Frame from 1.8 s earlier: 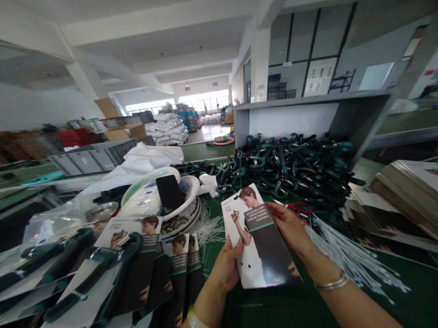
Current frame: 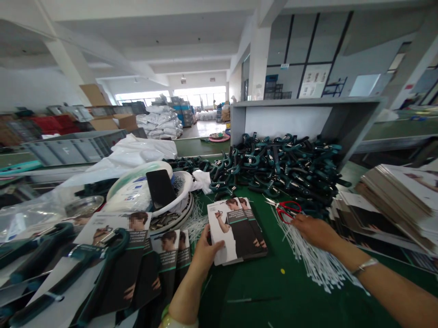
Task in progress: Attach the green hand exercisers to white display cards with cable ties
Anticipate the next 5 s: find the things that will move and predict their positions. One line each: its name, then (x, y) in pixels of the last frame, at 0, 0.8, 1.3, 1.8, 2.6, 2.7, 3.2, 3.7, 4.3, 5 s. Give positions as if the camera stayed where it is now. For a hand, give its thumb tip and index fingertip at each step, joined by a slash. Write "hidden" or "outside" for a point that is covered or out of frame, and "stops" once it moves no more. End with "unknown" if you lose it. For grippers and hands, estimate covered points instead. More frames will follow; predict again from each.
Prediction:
printed display card: (231, 231) (233, 228) (233, 223) (234, 224) (234, 219) (234, 218) (232, 213) (239, 208) (239, 208) (234, 208)
white cable tie: hidden (256, 222) (248, 246) (261, 247) (257, 244) (259, 245) (225, 233) (244, 222) stops
white cable tie: hidden hidden (233, 208) (236, 206) (239, 200) (239, 200) (239, 196) (242, 193) (241, 194) (238, 195)
left hand: (224, 239)/(213, 222) (227, 235)/(220, 225) (225, 236)/(218, 221) (227, 232)/(223, 223) (235, 236)/(233, 231) (233, 234)/(233, 231) (220, 226)/(221, 231) (241, 220)/(242, 221) (250, 224)/(250, 227) (244, 220)/(243, 224)
right hand: (300, 225)/(291, 226) (265, 228)/(266, 231) (252, 247)/(253, 251) (242, 244)/(246, 246) (240, 241)/(244, 241) (241, 241)/(244, 241) (243, 241)/(238, 226) (256, 227)/(252, 216) (257, 228)/(252, 217) (255, 232)/(249, 220)

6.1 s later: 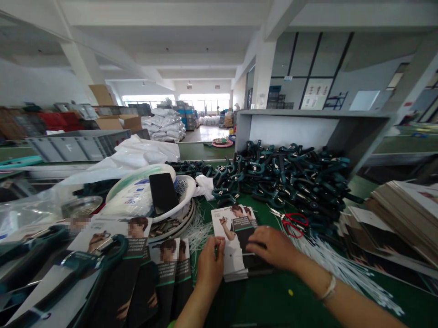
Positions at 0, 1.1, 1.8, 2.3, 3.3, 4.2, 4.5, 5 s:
green hand exerciser: hidden (244, 226) (240, 234) (246, 237) (249, 234) (249, 234) (246, 238) (249, 232)
white cable tie: hidden hidden hidden (247, 223) (248, 229) (249, 226) (252, 211) hidden
left hand: (224, 240)/(224, 242) (231, 250)/(231, 233) (224, 223)/(222, 215) (247, 223)/(249, 224) (246, 228)/(252, 228) (248, 225)/(250, 227) (248, 211)/(251, 212) (246, 234)/(248, 228)
right hand: (252, 236)/(250, 231) (241, 217)/(236, 221) (253, 246)/(244, 240) (251, 227)/(249, 230) (250, 231)/(250, 236) (249, 229)/(247, 230) (247, 227)/(243, 226) (254, 242)/(251, 248)

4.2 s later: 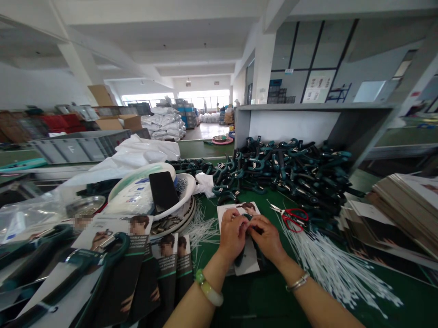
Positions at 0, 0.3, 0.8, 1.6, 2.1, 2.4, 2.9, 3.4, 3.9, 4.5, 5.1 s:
white cable tie: hidden hidden hidden hidden hidden (257, 254) (245, 258) (242, 246) stops
white cable tie: (248, 223) (251, 208) hidden hidden hidden hidden hidden hidden hidden hidden hidden
left hand: (246, 222)/(249, 224) (246, 208)/(249, 209) (245, 231)/(248, 225) (247, 229)/(246, 226) (251, 266)/(251, 261) (248, 253)/(247, 252) (230, 253)/(230, 255) (235, 248)/(239, 247) (235, 249)/(240, 247) (235, 248)/(241, 248) (239, 249)/(242, 245)
right hand: (248, 226)/(246, 227) (246, 224)/(243, 223) (253, 239)/(250, 245) (262, 260)/(260, 238) (264, 261)/(262, 247) (262, 259)/(257, 244) (262, 255)/(259, 259) (246, 247)/(242, 247) (248, 247)/(243, 247) (248, 246)/(244, 246) (246, 249)/(242, 251)

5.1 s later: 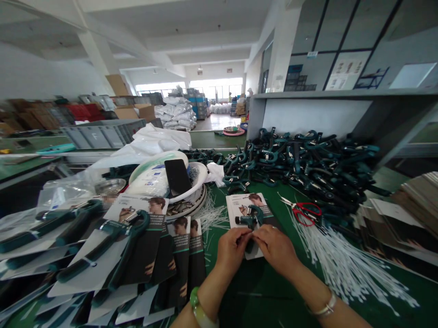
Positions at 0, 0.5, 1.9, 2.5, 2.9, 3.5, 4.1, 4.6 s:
printed display card: (253, 225) (253, 225) (262, 225) stops
green hand exerciser: (253, 220) (253, 220) (260, 221) (260, 225) (262, 222) (261, 221) stops
red-handled scissors: (300, 210) (300, 210) (300, 210) (299, 205) (285, 231) (277, 225) (279, 233) (275, 241)
left hand: (249, 234)/(251, 232) (251, 237)/(254, 237) (251, 234)/(244, 235) (254, 235)/(249, 228) (260, 229)/(260, 231) (258, 227)/(258, 231) (257, 226)/(257, 232) (246, 231)/(241, 233)
right hand: (256, 235)/(251, 237) (258, 232)/(255, 236) (267, 238)/(265, 247) (305, 207)/(302, 205) (295, 235)/(282, 227) (286, 229)/(274, 221) (283, 232)/(279, 231) (279, 257)/(274, 239)

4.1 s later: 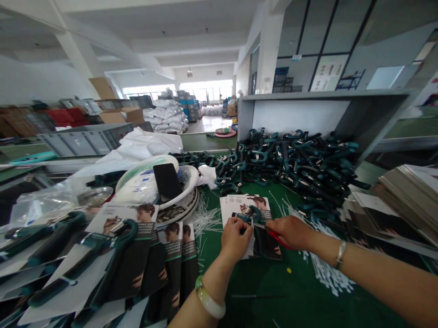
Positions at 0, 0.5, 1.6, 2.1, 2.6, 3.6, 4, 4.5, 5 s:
printed display card: (255, 227) (255, 227) (256, 228) (186, 229) (74, 231) stops
green hand exerciser: (253, 221) (250, 222) (248, 226) (177, 227) (59, 228) stops
red-handled scissors: (270, 231) (265, 240) (278, 218) (279, 213) (285, 218) stops
printed display card: hidden hidden hidden (246, 225) (246, 225) (243, 220) (243, 227) (233, 214) (239, 219)
white cable tie: hidden (242, 239) (240, 237) (167, 239) (29, 244) stops
white cable tie: hidden hidden hidden hidden hidden (292, 204) (253, 236) (254, 232) (256, 232)
left hand: (249, 226)/(250, 232) (238, 232)/(234, 234) (240, 239)/(234, 235) unknown
right hand: (275, 230)/(270, 229) (271, 255)/(265, 238) (277, 229)/(274, 221) (282, 215)/(276, 215) (309, 216)/(305, 219) (292, 217)/(293, 221) (259, 243)/(263, 249) (269, 243)/(272, 252) (260, 235)/(266, 244)

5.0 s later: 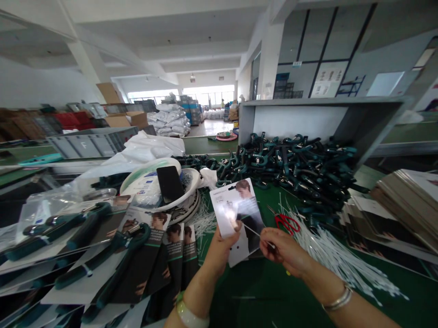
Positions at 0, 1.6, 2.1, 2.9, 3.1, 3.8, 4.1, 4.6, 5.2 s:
printed display card: (239, 220) (243, 239) (222, 242) (250, 236) (253, 235) (239, 215) (244, 225) (243, 226) (244, 218)
white cable tie: (255, 233) hidden (230, 230) hidden hidden hidden hidden hidden (247, 226)
left hand: (242, 233)/(236, 219) (233, 234)/(246, 243) (222, 237)/(223, 235) (237, 236)/(239, 236) (241, 237)/(243, 234) (236, 219)/(226, 209) (233, 225)/(228, 212) (234, 240)/(227, 226) (239, 236)/(228, 223)
right hand: (259, 236)/(265, 245) (243, 225)/(239, 229) (237, 233)/(232, 235) unknown

